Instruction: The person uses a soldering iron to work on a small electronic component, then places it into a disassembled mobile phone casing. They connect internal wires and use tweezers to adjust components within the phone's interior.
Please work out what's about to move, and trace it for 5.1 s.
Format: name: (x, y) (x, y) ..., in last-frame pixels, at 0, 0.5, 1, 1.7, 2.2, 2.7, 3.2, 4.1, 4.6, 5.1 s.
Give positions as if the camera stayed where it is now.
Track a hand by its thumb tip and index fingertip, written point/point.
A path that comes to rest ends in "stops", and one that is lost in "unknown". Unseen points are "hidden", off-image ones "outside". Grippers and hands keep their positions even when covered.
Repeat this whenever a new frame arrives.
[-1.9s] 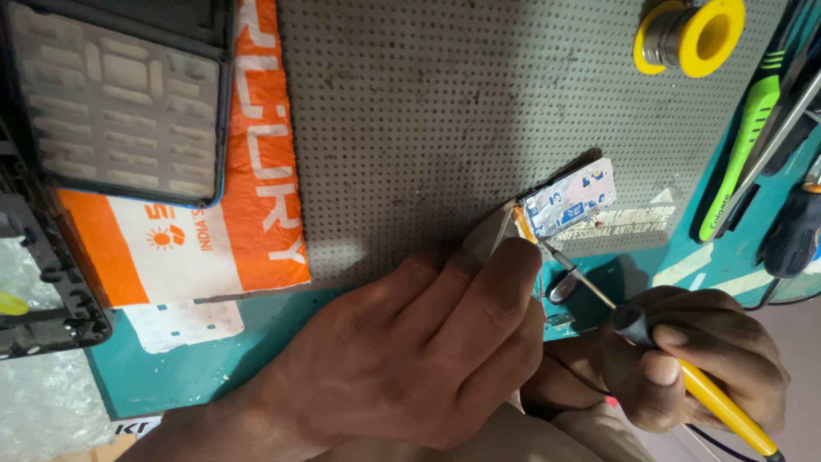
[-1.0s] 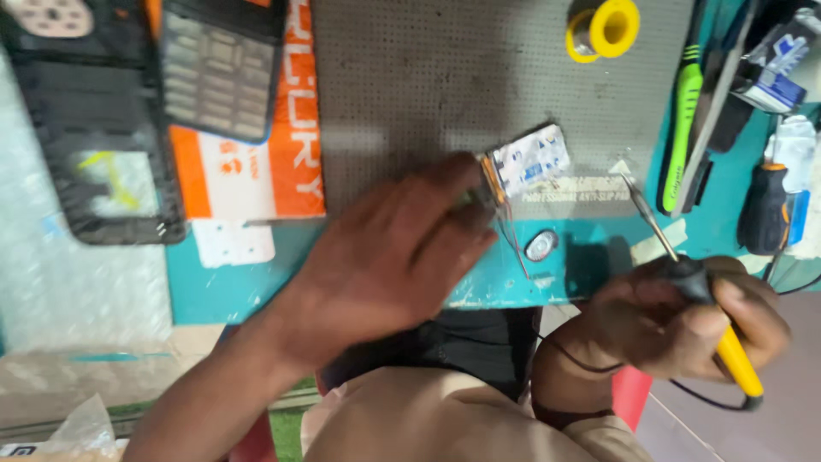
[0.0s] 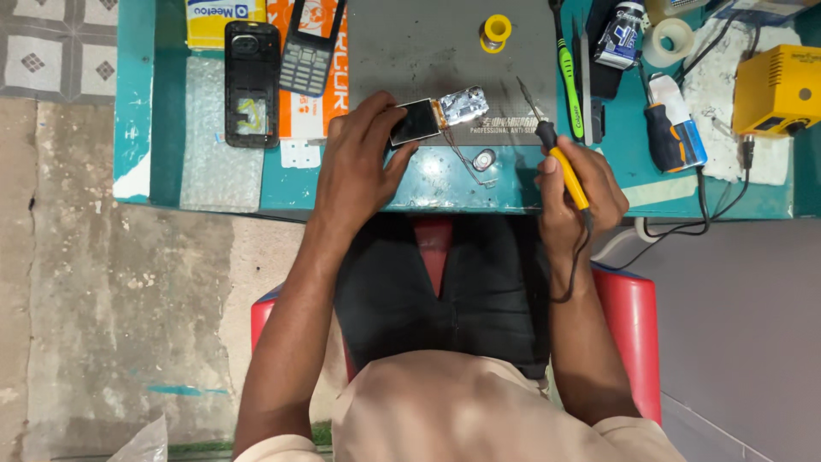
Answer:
yellow-handled soldering iron: (553, 146) (563, 145) (567, 110) (573, 133) (544, 136) (546, 145) (543, 141) (555, 147) (683, 192) outside
phone circuit board with LCD screen: (439, 115) (427, 111) (458, 75) stops
left hand: (413, 148)/(401, 108) (409, 156)/(392, 121) (447, 185)/(446, 171) (534, 195)/(525, 176) (523, 193)/(525, 184) (526, 196)/(528, 185) (522, 195)/(524, 180) (528, 199)/(528, 189) (652, 241)/(648, 227) (711, 283)/(722, 258)
right hand: (551, 157)/(564, 138) (530, 173)/(561, 150) (548, 146)/(565, 114) (540, 160)/(559, 140) (750, 144)/(777, 128) (793, 147)/outside outside/(794, 156) (792, 158)/(810, 142) (633, 254)/(684, 220) outside

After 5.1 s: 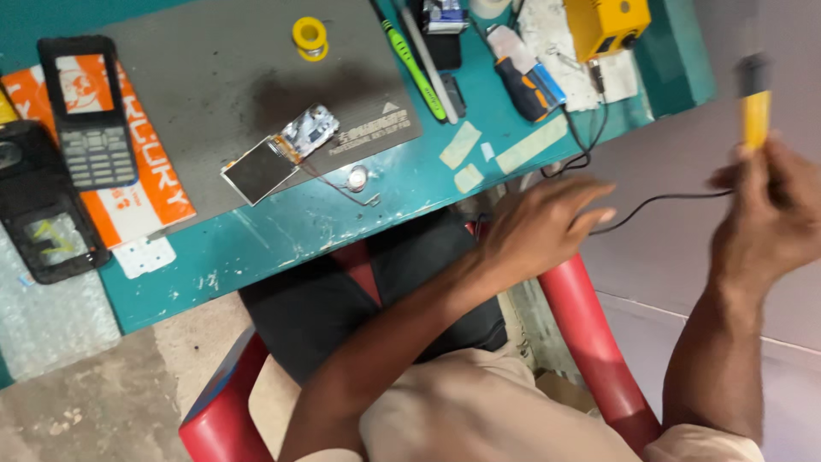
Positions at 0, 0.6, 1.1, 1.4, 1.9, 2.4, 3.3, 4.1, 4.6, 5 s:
yellow-handled soldering iron: (754, 90) (772, 89) (719, 78) (722, 57) (712, 51) (702, 52) (654, 62) (578, 76) hidden hidden
phone circuit board with LCD screen: (287, 150) (287, 150) (287, 150) (287, 150) (287, 150) (287, 150) (287, 150) (287, 150) (253, 168) (249, 161)
left hand: (607, 216)/(606, 189) (578, 269)/(565, 225) (578, 252)/(572, 222) (577, 251)/(573, 223) (568, 257)/(564, 216) (555, 261)/(557, 223) (509, 288)/(507, 243) (242, 240)/(224, 229) (245, 230)/(196, 192) (228, 225)/(191, 187)
right hand: (728, 149)/(751, 140) (743, 152)/(746, 147) (670, 137)/(679, 127) (662, 116)/(671, 110) (658, 112)/(665, 107) (663, 111)/(671, 102) (668, 110)/(654, 98) unknown

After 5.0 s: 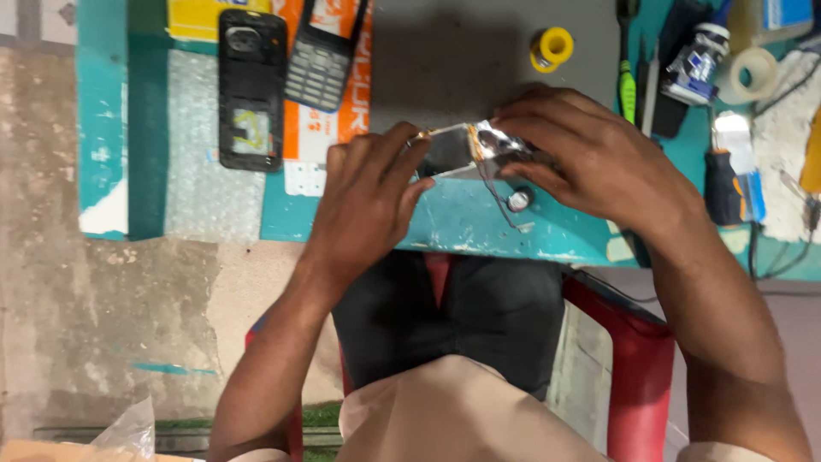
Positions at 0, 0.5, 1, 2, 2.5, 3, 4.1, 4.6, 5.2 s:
phone circuit board with LCD screen: (475, 142) (483, 144) (513, 135) (525, 132) (534, 129) (533, 129) (558, 128) (559, 126) (583, 128)
black phone back casing: (251, 90) (251, 90) (253, 95) (419, 143) (464, 135) (433, 161) (430, 192) stops
left hand: (429, 189)/(425, 143) (397, 166)/(382, 132) (286, 136)/(209, 87) (363, 155)/(393, 91) (412, 176)/(431, 104) (388, 200)/(389, 154) (484, 201)/(484, 153) (548, 197)/(532, 164) (548, 202)/(542, 186)
right hand: (509, 175)/(502, 124) (502, 165)/(490, 116) (530, 156)/(529, 110) (540, 155)/(542, 113) (552, 159)/(542, 98) (554, 153)/(543, 101) (564, 148)/(569, 95) (567, 150)/(573, 99) (587, 151)/(608, 100)

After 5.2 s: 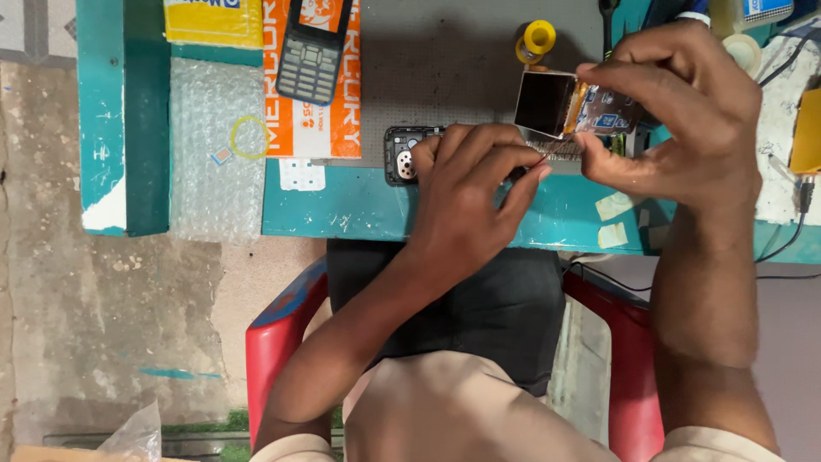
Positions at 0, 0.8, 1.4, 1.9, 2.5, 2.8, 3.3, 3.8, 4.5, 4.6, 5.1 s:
phone circuit board with LCD screen: (575, 107) (476, 113) (485, 129) (485, 127) (484, 133) (482, 133) (458, 120) (456, 122) (478, 127) stops
black phone back casing: (410, 154) (410, 154) (410, 154) (410, 154) (424, 151) (412, 145) (360, 125) (356, 116) (393, 111) (393, 112) (385, 116)
left hand: (541, 176)/(534, 161) (428, 162)/(432, 138) (427, 163)/(432, 137) (411, 166)/(432, 148) (412, 166)/(429, 137) (413, 171)/(417, 149) (402, 190)/(382, 128) (409, 194)/(397, 137) stops
right hand: (577, 124)/(595, 70) (491, 130)/(484, 77) (509, 157)/(493, 104) (507, 145)/(496, 104) (508, 159)/(492, 109) (506, 158)/(493, 111) (445, 186)/(440, 153) (439, 177)/(438, 159) (490, 155)/(469, 94) (488, 155)/(470, 95) (488, 157)/(478, 119)

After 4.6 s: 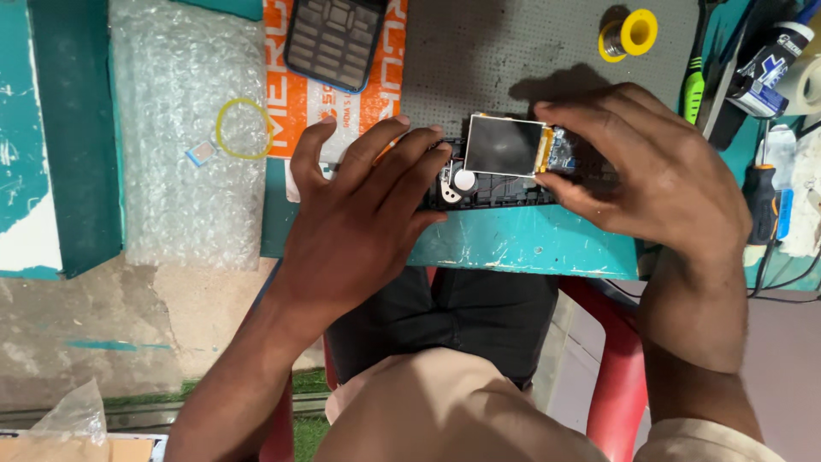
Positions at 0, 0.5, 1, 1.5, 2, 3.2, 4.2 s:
phone circuit board with LCD screen: (544, 148) (546, 158) (525, 161) (535, 157) (529, 162) stops
left hand: (439, 220)/(441, 156) (439, 222)/(440, 157) (446, 220)/(438, 155) (439, 185)/(435, 156) (443, 201)/(437, 165) (432, 234)/(443, 186) (431, 240)/(440, 187)
right hand: (546, 181)/(547, 108) (549, 187)/(551, 142) (535, 189)/(534, 154) (540, 188)/(541, 146) (539, 191)/(539, 158) stops

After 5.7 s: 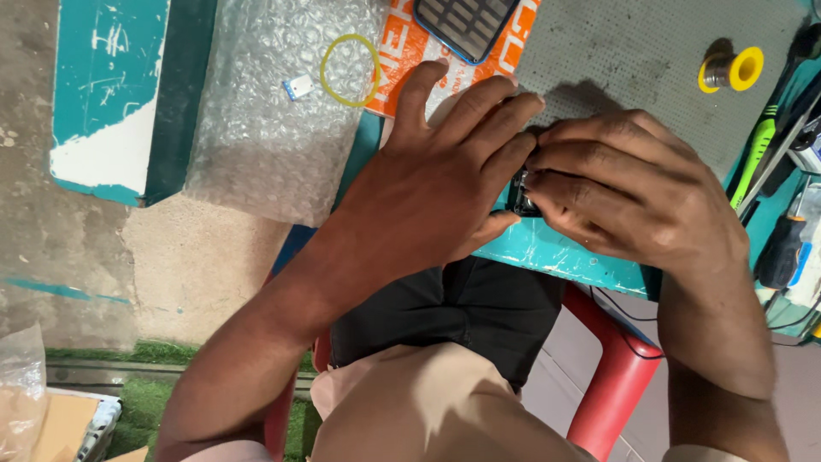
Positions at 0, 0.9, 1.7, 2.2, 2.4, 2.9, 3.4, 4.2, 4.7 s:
phone circuit board with LCD screen: hidden hidden hidden (582, 174) (584, 178) (613, 177) (615, 174) (610, 182) (591, 188)
black phone back casing: (526, 199) (525, 200) (528, 202) (520, 197) (525, 197) (571, 203) (580, 208) (574, 210) (542, 206)
left hand: (507, 222)/(521, 137) (504, 224)/(521, 140) (507, 222)/(520, 138) (502, 221)/(523, 146) (500, 223)/(525, 148) (499, 230)/(534, 141) (503, 227)/(537, 166) (508, 226)/(529, 171) (509, 225)/(525, 173)
right hand: (529, 188)/(544, 183) (520, 196)/(537, 172) (519, 197)/(528, 180) (540, 210)/(530, 184) (540, 217)/(531, 184) (588, 220)/(617, 146) (593, 212)/(614, 176) (580, 228)/(600, 192) (541, 254)/(555, 213)

